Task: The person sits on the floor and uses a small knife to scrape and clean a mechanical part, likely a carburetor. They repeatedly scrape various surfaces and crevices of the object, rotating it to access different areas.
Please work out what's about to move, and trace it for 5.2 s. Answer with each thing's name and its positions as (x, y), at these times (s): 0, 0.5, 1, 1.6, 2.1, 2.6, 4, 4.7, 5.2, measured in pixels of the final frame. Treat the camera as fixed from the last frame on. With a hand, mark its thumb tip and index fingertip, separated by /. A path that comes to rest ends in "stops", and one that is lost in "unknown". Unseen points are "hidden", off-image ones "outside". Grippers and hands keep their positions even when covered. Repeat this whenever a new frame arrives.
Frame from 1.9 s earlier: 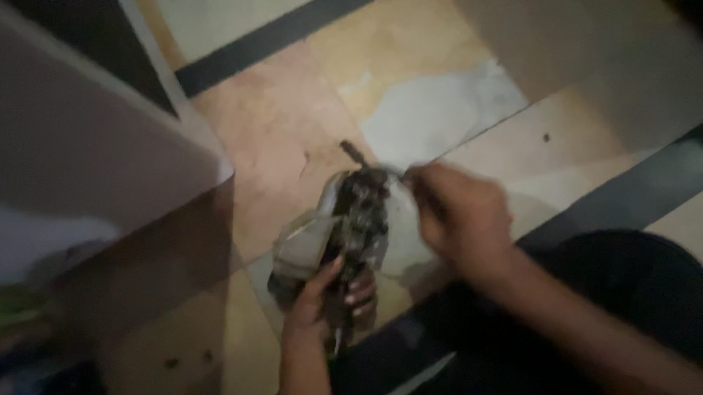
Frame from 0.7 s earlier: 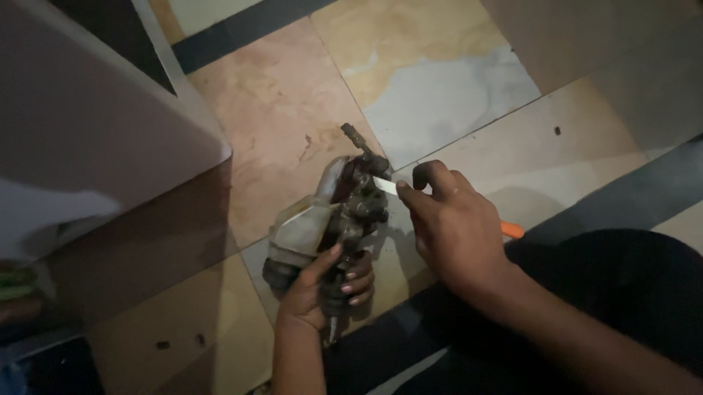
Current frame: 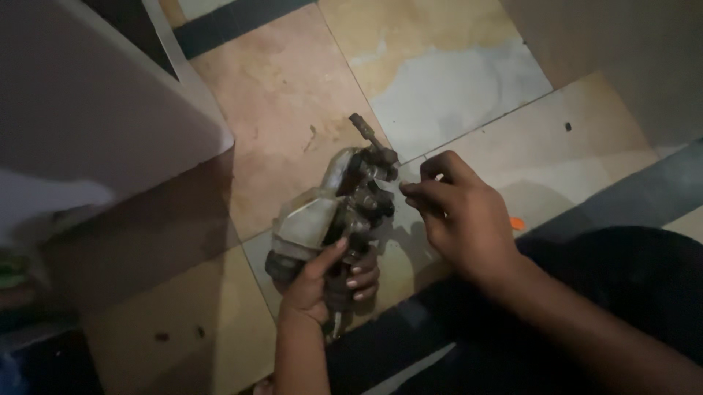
metal cylinder assembly with plastic reservoir: (341, 217) (340, 219) (341, 217) (335, 226) (337, 240) (347, 269) (349, 294) (350, 288) (356, 288)
small knife with orange handle: (445, 202) (448, 209) (451, 205) (460, 165) (445, 200) (470, 270) (449, 275) (452, 274) (463, 279)
left hand: (343, 239)/(359, 248) (341, 239)/(359, 246) (344, 242)/(366, 240) (333, 244)/(340, 258) (304, 241)/(284, 230) (359, 221)/(343, 190) (372, 252)/(359, 229) (377, 260)/(369, 239) (373, 263)/(366, 234)
right hand: (414, 201)/(406, 187) (419, 210)/(410, 193) (420, 201)/(411, 187) (449, 143)/(447, 131) (434, 203)/(413, 184) (445, 281)/(403, 246) (434, 291)/(392, 252) (429, 286)/(392, 247) (432, 290)/(394, 253)

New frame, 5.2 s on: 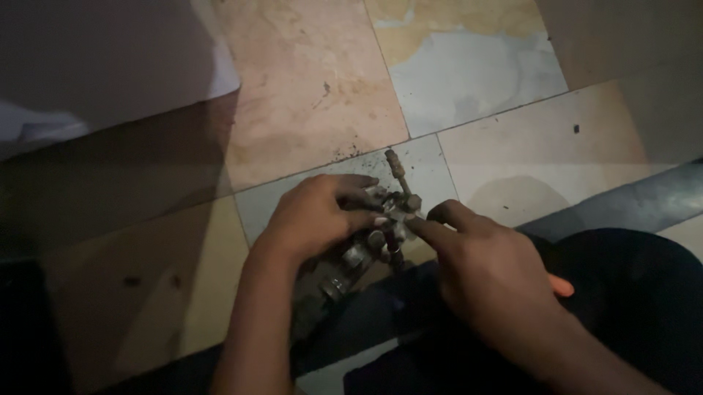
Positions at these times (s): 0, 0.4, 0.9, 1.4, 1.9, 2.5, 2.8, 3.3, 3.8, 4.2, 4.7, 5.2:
metal cylinder assembly with plastic reservoir: (354, 252) (349, 253) (348, 252) (349, 252) (361, 253) (390, 275) (376, 263) (339, 196) (332, 198) (359, 209) (413, 207) (408, 210)
small knife with orange handle: (477, 249) (470, 249) (470, 250) (455, 236) (439, 209) (470, 211) (491, 183) (509, 160) (496, 144) (459, 179) (496, 244) (499, 266)
left hand: (377, 226)/(370, 197) (375, 226)/(371, 197) (369, 221)/(369, 196) (370, 223)/(367, 201) (375, 224)/(352, 179) (389, 253)/(351, 234) (380, 271)/(352, 243) (328, 223)/(267, 204) (293, 200)/(283, 175) (318, 206)/(312, 196) (402, 221)/(371, 221) (385, 224)/(367, 218)
right hand: (440, 260)/(404, 216) (439, 267)/(404, 222) (438, 263)/(408, 224) (429, 248)/(402, 207) (404, 192)/(415, 187) (448, 180)/(436, 169) (487, 166)/(469, 167) (502, 142)/(489, 141) (486, 132)/(481, 126) (448, 166)/(426, 183) (456, 241)/(452, 256) (449, 252)/(464, 247)

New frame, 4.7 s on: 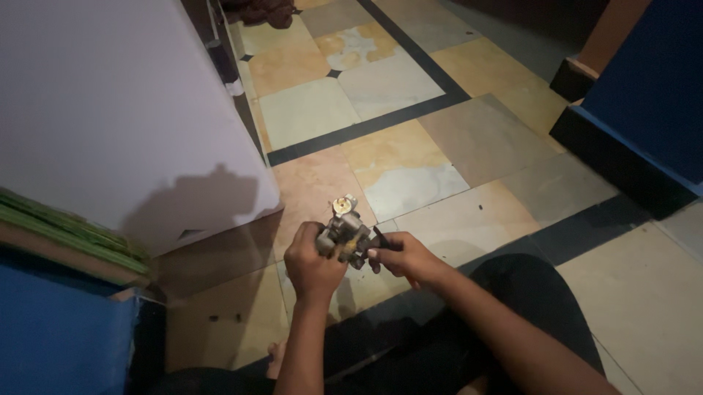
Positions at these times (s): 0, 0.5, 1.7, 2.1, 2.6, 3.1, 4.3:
metal cylinder assembly with plastic reservoir: (346, 234) (344, 235) (315, 256) stops
small knife with orange handle: (393, 255) (396, 265) (394, 244) (375, 264) (378, 254) (370, 278) (369, 257)
left hand: (341, 238)/(325, 234) (334, 240)/(324, 234) (311, 255)/(293, 214) (315, 259)/(301, 232) (318, 261)/(302, 231) (323, 252)/(302, 227) (320, 256)/(300, 222)
right hand: (372, 252)/(376, 265) (369, 258)/(378, 257) (378, 234)/(378, 231) (360, 254)/(366, 264) (370, 251)/(361, 248) (368, 285)/(364, 275) (363, 264)/(359, 256)

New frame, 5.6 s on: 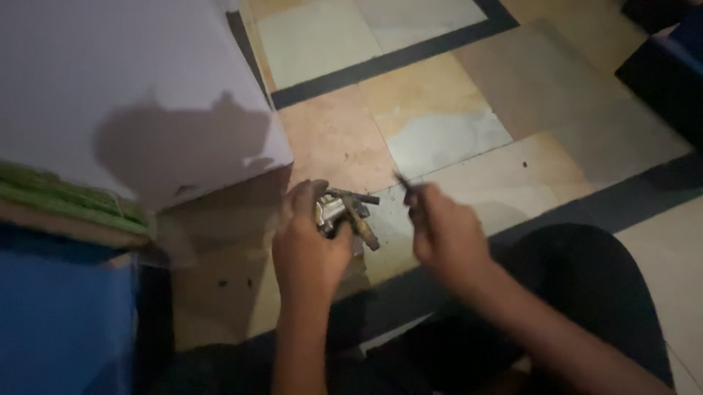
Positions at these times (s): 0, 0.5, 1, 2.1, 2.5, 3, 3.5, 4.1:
small knife with orange handle: (421, 204) (399, 225) (417, 209) (401, 238) (410, 219) (419, 216) (397, 229) (421, 195)
left hand: (343, 227)/(320, 186) (347, 222)/(322, 180) (346, 227)/(321, 188) (344, 218)/(326, 178) (345, 218)/(327, 178) (338, 228)/(320, 185) (323, 229)/(308, 185) (328, 226)/(316, 191)
right hand: (411, 214)/(410, 203) (401, 233)/(399, 223) (411, 218)/(408, 210) (391, 236)/(389, 231) (402, 224)/(392, 211) (406, 215)/(415, 212) (380, 234)/(387, 221) (410, 190)/(408, 198)

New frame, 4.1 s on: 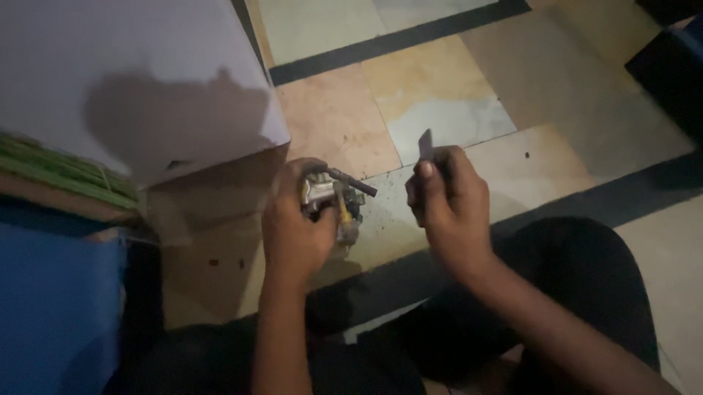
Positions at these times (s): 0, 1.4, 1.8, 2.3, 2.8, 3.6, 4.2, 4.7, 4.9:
metal cylinder assembly with plastic reservoir: (335, 203) (360, 209) (345, 214) (339, 213) (341, 218) (353, 214) (353, 216) (348, 211) (349, 209)
small knife with orange handle: (431, 181) (445, 178) (456, 171) (441, 211) (438, 218) (435, 215) (440, 221) (446, 207) (439, 209)
left hand: (330, 211)/(318, 174) (347, 200)/(330, 183) (304, 211)/(296, 187) (282, 217)/(282, 204) (287, 219)/(289, 209) (305, 221)/(291, 201) (311, 231)/(298, 207) (289, 218)/(286, 200) (302, 221)/(289, 195)
right hand: (419, 175)/(416, 184) (434, 171)/(432, 176) (439, 170)/(433, 150) (413, 216)/(402, 199) (413, 230)/(397, 197) (406, 219)/(398, 186) (409, 212)/(403, 187) (426, 223)/(411, 208) (420, 223)/(409, 209)

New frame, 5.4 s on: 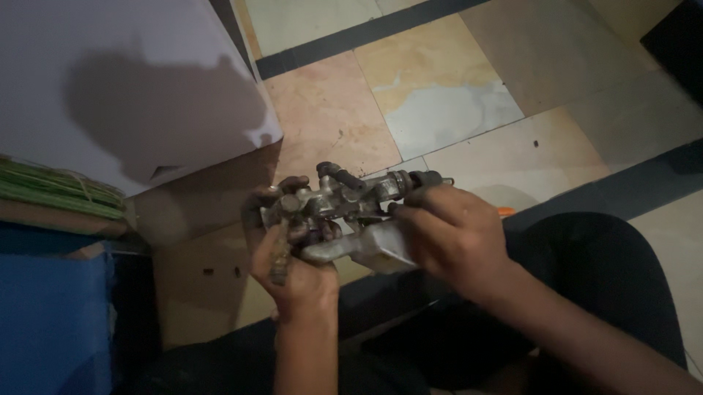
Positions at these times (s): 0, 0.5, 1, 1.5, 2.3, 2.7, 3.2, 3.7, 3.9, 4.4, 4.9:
metal cylinder assembly with plastic reservoir: (341, 212) (339, 212) (336, 210) (338, 217) (332, 221) (337, 220) (321, 221) (341, 228) (340, 229) (331, 227) (312, 222)
small knife with orange handle: (437, 214) (439, 216) (439, 211) (434, 216) (429, 223) (406, 237) (426, 206) (411, 199) (416, 204) (407, 208) (429, 190)
left hand: (290, 219)/(273, 192) (289, 222)/(274, 188) (289, 228)/(272, 190) (296, 226)/(278, 191) (302, 224)/(285, 194) (324, 230)/(305, 205) (305, 233)/(296, 197) (321, 233)/(341, 193) (320, 234)/(339, 192) (313, 235)/(326, 190) (292, 225)/(297, 178)
right hand: (402, 226)/(396, 210) (406, 235)/(396, 212) (407, 233)/(396, 210) (406, 234)/(393, 212) (398, 225)/(393, 214) (387, 228)/(393, 230) (413, 212)/(409, 216) (397, 212)/(391, 208) (397, 220)/(392, 219) (394, 219)/(387, 219) (419, 192)/(415, 194)

